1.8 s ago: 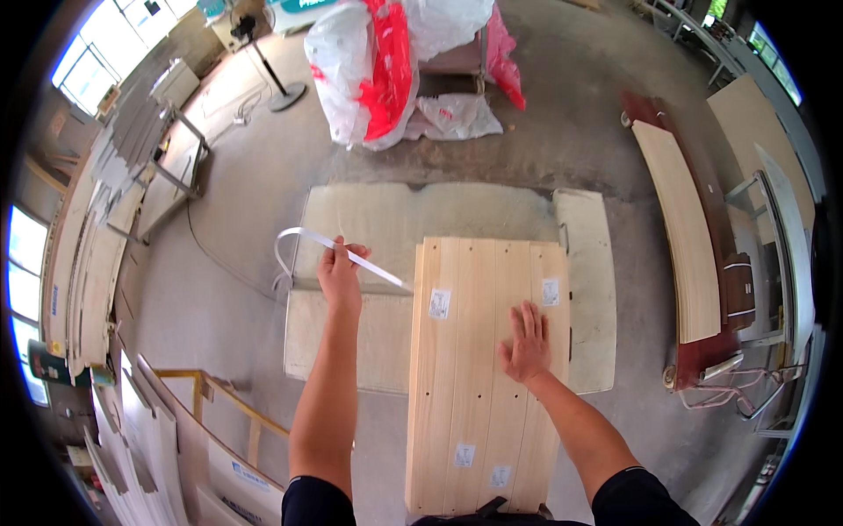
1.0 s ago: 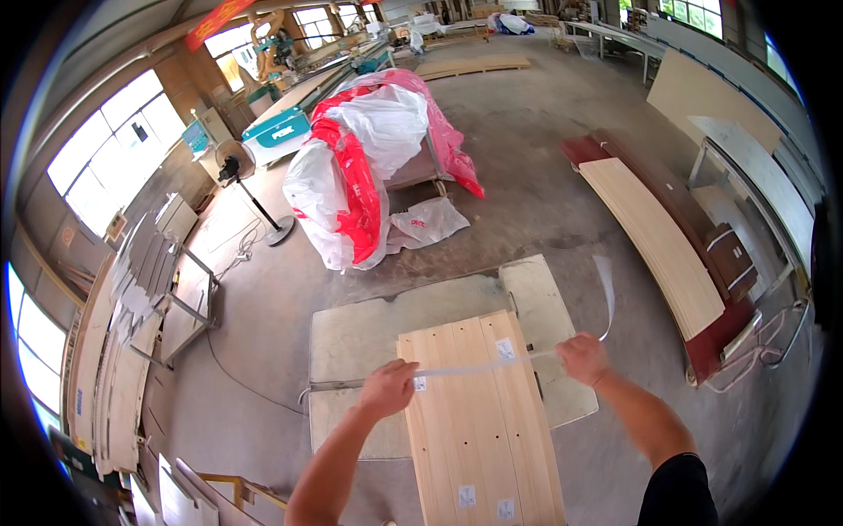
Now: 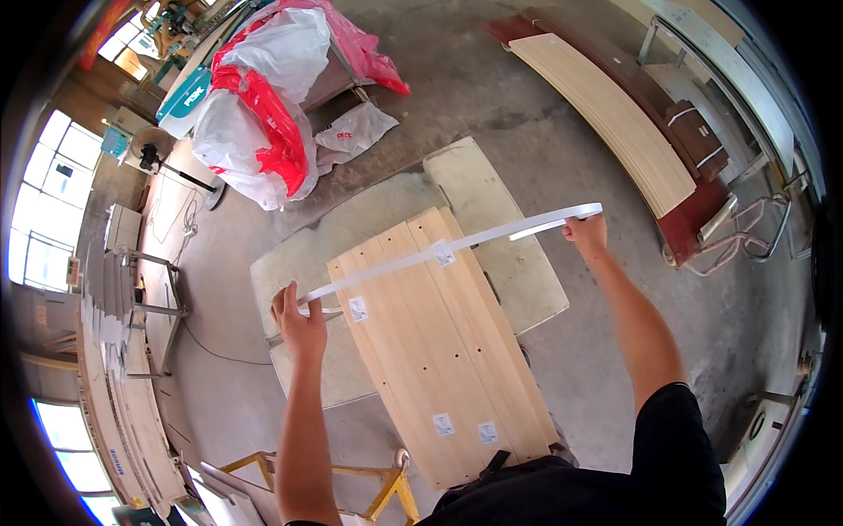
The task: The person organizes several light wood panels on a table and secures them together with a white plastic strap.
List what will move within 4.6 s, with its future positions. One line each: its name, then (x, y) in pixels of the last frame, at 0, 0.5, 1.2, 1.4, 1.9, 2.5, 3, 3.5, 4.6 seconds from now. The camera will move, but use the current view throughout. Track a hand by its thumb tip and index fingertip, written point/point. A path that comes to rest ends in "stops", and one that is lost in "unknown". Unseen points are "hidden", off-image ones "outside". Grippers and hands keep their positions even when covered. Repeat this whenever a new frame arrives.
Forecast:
white plastic strap: (448, 247) (446, 311) (498, 354) (498, 343) (497, 348) (493, 371) (569, 262) (547, 366) (519, 358)
left hand: (311, 299)/(288, 285) (383, 312)/(343, 326) (389, 319)/(351, 330) (394, 318)/(356, 329) unknown
right hand: (568, 214)/(566, 216) (538, 219)/(536, 219) (525, 220)/(526, 220) (529, 224)/(529, 224) (529, 225)/(529, 226) (536, 221)/(535, 224) (533, 249)/(532, 250) (524, 246)/(522, 248) (516, 246)/(513, 247)

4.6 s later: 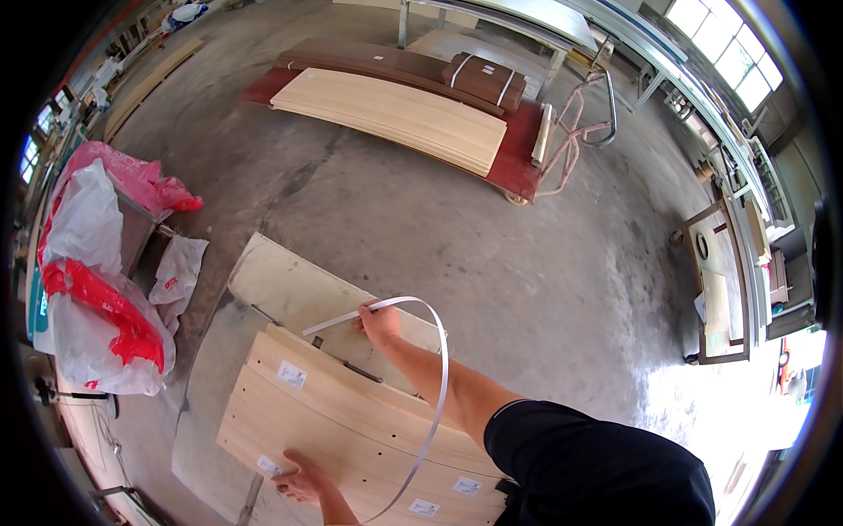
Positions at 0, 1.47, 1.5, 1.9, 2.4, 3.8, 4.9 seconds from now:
white plastic strap: (440, 401) (451, 394) (452, 394) (455, 395) (458, 391) (409, 393) (497, 420)
right hand: (361, 308)/(360, 310) (363, 309)/(361, 311) (363, 308)/(361, 311) (363, 308)/(362, 310) (365, 309)/(364, 311) (360, 324)/(359, 326) (397, 321)/(396, 322)

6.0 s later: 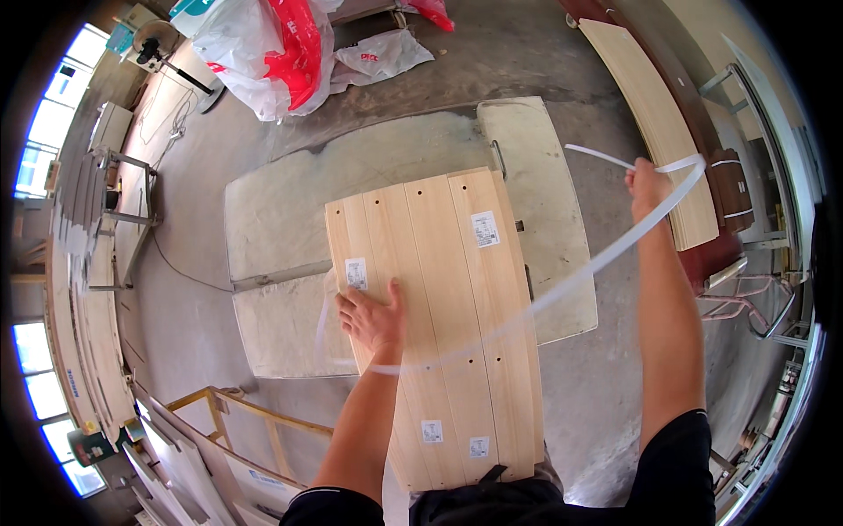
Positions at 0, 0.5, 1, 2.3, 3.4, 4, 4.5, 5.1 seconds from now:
white plastic strap: (553, 293) (508, 82) (465, 123) (639, 384) (629, 387) stops
right hand: (640, 162)/(632, 171) (654, 212)/(650, 212) (633, 214)/(631, 207) (590, 255)/(587, 249) (587, 253)/(583, 248) stops

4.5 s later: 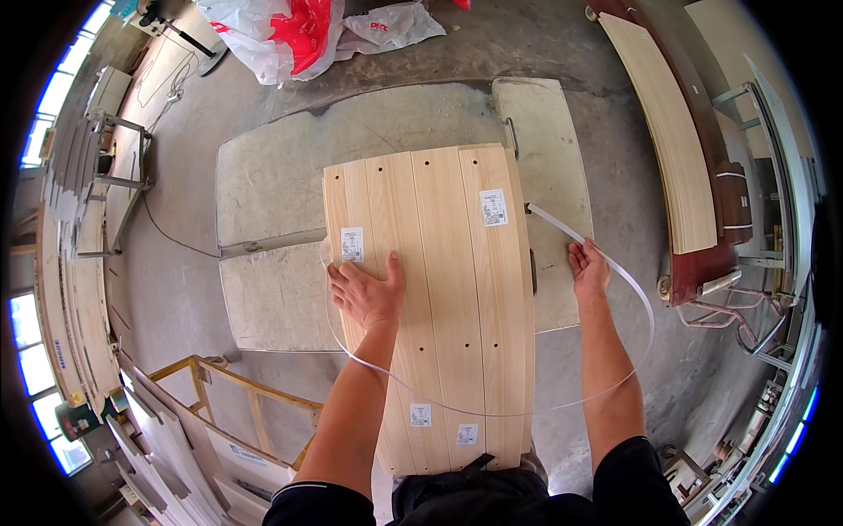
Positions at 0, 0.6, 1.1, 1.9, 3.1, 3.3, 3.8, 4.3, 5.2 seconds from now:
white plastic strap: (619, 383) (619, 383) (619, 385) (620, 388) (570, 394) stops

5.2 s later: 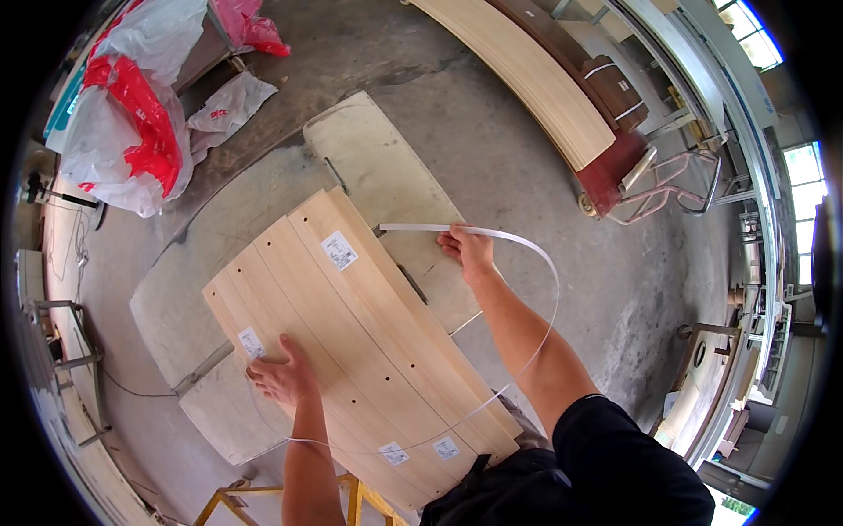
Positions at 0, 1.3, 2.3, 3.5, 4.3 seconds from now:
white plastic strap: (524, 368) (527, 368) hidden (434, 308) (549, 340)
left hand: (282, 338)/(258, 361) (283, 338)/(258, 361) (283, 338)/(259, 362) (272, 311)/(234, 326) (266, 323)/(243, 352)

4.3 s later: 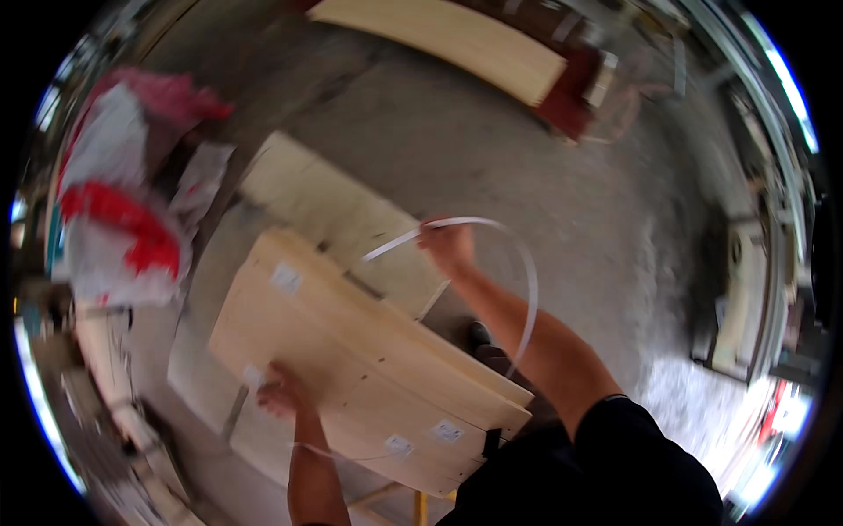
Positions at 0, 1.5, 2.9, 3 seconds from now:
white plastic strap: (532, 296) (495, 342) (293, 321) (280, 309)
left hand: (272, 363)/(264, 393) (288, 370)/(275, 397) stops
right hand: (421, 229)/(422, 231) (360, 202)/(364, 204) (336, 212)/(336, 204) (333, 208)/(333, 199)

